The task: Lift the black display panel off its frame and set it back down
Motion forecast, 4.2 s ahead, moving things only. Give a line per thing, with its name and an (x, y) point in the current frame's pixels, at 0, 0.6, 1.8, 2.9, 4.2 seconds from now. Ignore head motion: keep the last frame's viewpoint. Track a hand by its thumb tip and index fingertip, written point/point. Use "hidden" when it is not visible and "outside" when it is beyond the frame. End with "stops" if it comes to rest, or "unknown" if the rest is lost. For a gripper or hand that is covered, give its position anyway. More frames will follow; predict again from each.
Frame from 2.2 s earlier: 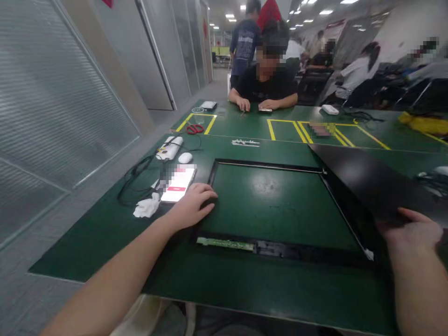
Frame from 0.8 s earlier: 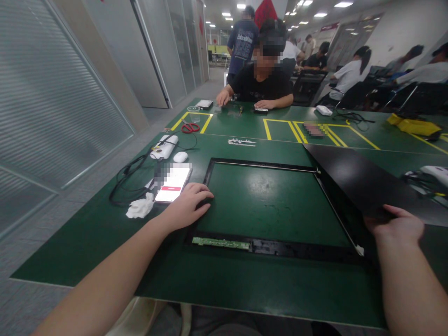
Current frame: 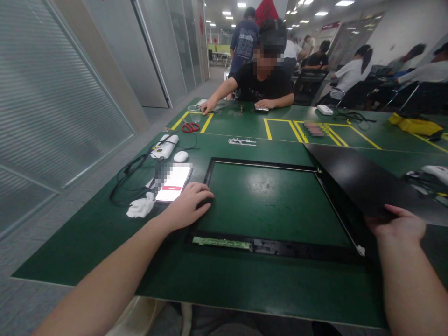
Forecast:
black display panel: (363, 180) (363, 180) (362, 181) (362, 181) (293, 188)
left hand: (210, 204)/(215, 199) (211, 205)/(215, 199) (210, 205)/(215, 200) (210, 205)/(215, 200) (205, 185)/(215, 184)
right hand: (383, 208)/(390, 201) (383, 208)/(391, 202) (384, 208)/(392, 202) (383, 208)/(391, 203) (374, 209)/(369, 201)

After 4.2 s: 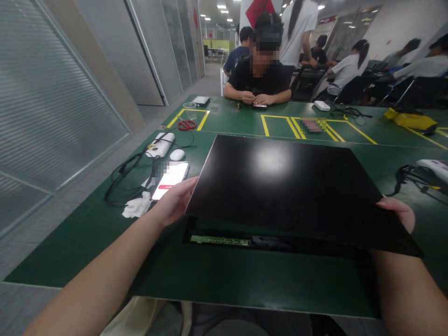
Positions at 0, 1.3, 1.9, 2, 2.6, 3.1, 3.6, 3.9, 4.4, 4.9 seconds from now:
black display panel: (290, 184) (264, 183) (268, 185) (268, 185) (267, 186) (264, 188) (264, 188) (263, 190) (265, 193) (263, 194)
left hand: (202, 183)/(212, 181) (207, 195)/(205, 178) (207, 199)/(208, 184) stops
right hand: (370, 203)/(366, 196) (326, 199)/(331, 179) (328, 198)/(335, 181) (328, 198)/(335, 181) (329, 199)/(335, 183) (325, 198)/(331, 185) (324, 198)/(329, 186) (322, 199)/(326, 187) stops

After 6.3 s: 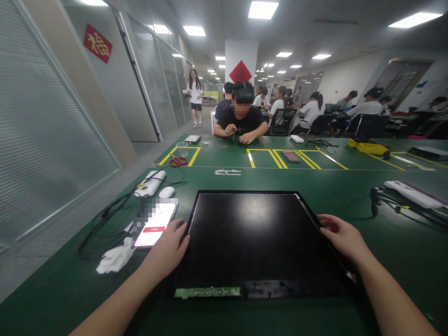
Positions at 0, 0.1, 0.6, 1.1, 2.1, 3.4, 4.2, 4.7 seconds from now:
black display panel: (252, 231) (252, 231) (252, 229) (250, 228) (249, 230) (256, 219) (349, 188) (358, 196)
left hand: (187, 233)/(190, 225) (187, 234)/(192, 226) (189, 231)/(195, 221) (192, 228)/(194, 216) (192, 232)/(196, 217) (189, 225)/(189, 209) (199, 235)/(199, 228) (201, 238)/(202, 237)
right hand: (321, 228)/(316, 219) (321, 228)/(316, 219) (322, 228)/(317, 221) (322, 227)/(316, 221) (321, 228)/(313, 223) (336, 216)/(322, 208) (362, 214)/(382, 207) (367, 220)/(392, 220)

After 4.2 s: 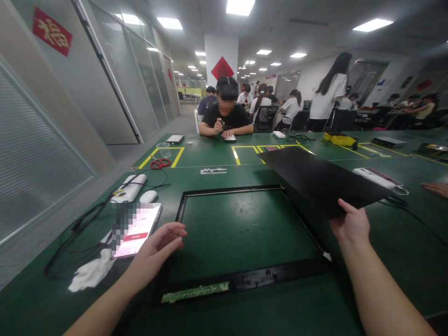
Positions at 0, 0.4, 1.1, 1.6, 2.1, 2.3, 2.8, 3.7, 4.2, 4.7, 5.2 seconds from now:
black display panel: (322, 177) (330, 183) (308, 181) (294, 180) (240, 214) (234, 215) (234, 215) (241, 225) (242, 228) (245, 226) (241, 227)
left hand: (183, 236)/(184, 229) (186, 239)/(188, 238) (194, 250)/(197, 248) (190, 243)/(191, 232) (165, 226)/(169, 216) (168, 231)/(167, 212) (181, 239)/(177, 218) (183, 249)/(181, 226) (186, 253)/(186, 228) (193, 275)/(203, 244) (194, 273)/(202, 243)
right hand: (333, 200)/(348, 191) (338, 204)/(357, 202) unknown

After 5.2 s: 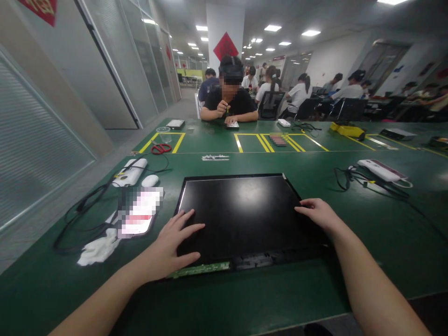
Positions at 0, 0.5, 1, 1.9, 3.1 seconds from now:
left hand: (196, 253)/(204, 226) (196, 253)/(204, 227) (187, 230)/(187, 211) (176, 213)/(174, 203) (188, 225)/(184, 203)
right hand: (295, 208)/(297, 207) (296, 205)/(297, 210) (302, 205)/(300, 201) stops

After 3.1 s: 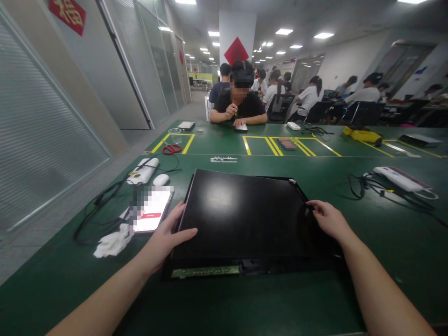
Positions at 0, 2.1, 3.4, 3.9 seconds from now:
black display panel: (250, 213) hidden hidden (290, 182)
left hand: (198, 225)/(193, 203) (194, 222)/(205, 214) (202, 245)/(213, 228) (197, 225)/(201, 208)

